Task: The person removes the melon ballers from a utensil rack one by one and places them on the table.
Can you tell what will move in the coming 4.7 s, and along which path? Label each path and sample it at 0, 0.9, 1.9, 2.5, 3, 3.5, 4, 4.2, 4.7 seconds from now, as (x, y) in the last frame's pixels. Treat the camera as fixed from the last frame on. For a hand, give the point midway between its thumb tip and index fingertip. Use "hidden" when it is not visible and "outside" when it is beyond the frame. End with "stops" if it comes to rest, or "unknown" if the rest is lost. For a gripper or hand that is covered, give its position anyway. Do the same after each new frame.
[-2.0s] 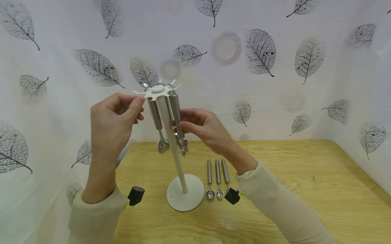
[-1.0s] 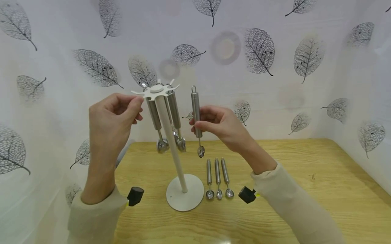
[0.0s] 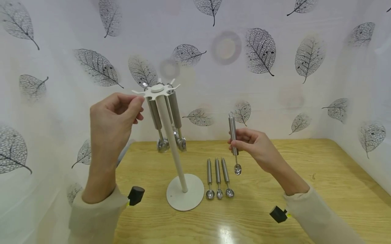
small steel melon baller: (234, 144) (247, 158) (247, 169) (246, 173) (244, 175) (239, 176) (237, 177) stops
right hand: (230, 140) (243, 152) (244, 162) (243, 165) (241, 168) (236, 170) stops

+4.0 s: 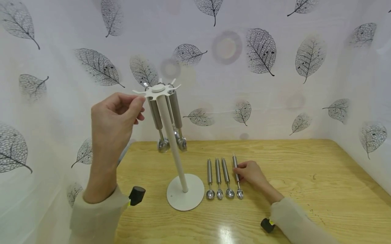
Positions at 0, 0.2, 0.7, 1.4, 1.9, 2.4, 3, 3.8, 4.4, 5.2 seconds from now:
large steel melon baller: (177, 118) (177, 118) (177, 118) (177, 118) (177, 118) (177, 118) (177, 118) (177, 118) (177, 125) (184, 128)
right hand: (234, 171) (234, 171) (234, 171) (233, 159) (223, 152) (213, 145) (202, 135) (187, 123) (181, 127) (182, 125)

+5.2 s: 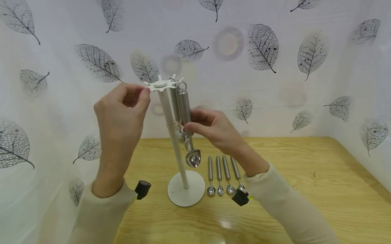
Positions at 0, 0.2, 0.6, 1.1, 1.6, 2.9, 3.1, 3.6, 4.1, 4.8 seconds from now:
large steel melon baller: (188, 125) (198, 123) (219, 130) (242, 140) (253, 148) (263, 159) (261, 161) (257, 164) (254, 168) (252, 170)
right hand: (184, 122) (193, 121) (214, 127) (236, 135) (247, 141) (257, 152) (256, 154) (251, 157) (248, 160) (248, 162)

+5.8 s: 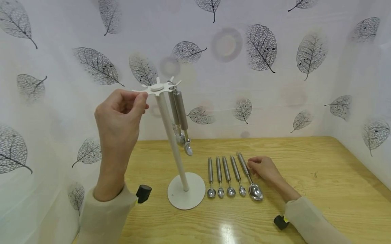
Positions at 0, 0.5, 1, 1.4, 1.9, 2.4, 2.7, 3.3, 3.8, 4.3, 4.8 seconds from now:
large steel melon baller: (183, 121) (183, 121) (183, 121) (183, 121) (183, 121) (178, 128) (183, 132) (204, 128) (231, 141) (244, 147) (255, 149)
right hand: (248, 163) (243, 155) (229, 144) (207, 136) (191, 128) (184, 129) (182, 128) (199, 127) (227, 138) (240, 143) (251, 145)

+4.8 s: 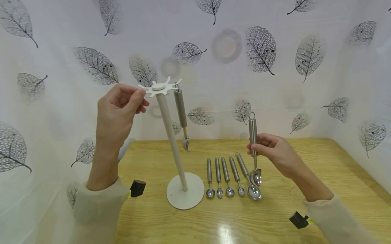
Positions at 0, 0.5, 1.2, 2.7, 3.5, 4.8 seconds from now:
large steel melon baller: (254, 149) (264, 153) (267, 158) (262, 173) stops
right hand: (251, 146) (261, 148) (263, 152) (257, 165) (258, 164) (247, 148)

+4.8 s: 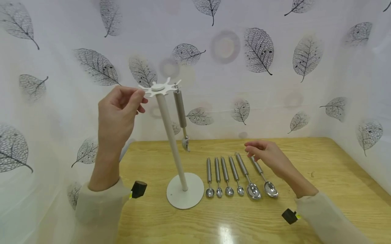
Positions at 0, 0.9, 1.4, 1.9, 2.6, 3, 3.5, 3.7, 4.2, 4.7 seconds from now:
large steel melon baller: (181, 118) (181, 118) (182, 121) (185, 123) (222, 126) (241, 134) (259, 145) (264, 147) (276, 152) (285, 158)
right hand: (246, 147) (197, 125) (182, 123) (181, 123) (218, 126) (237, 133) (256, 142) (261, 145) (272, 149) (282, 153)

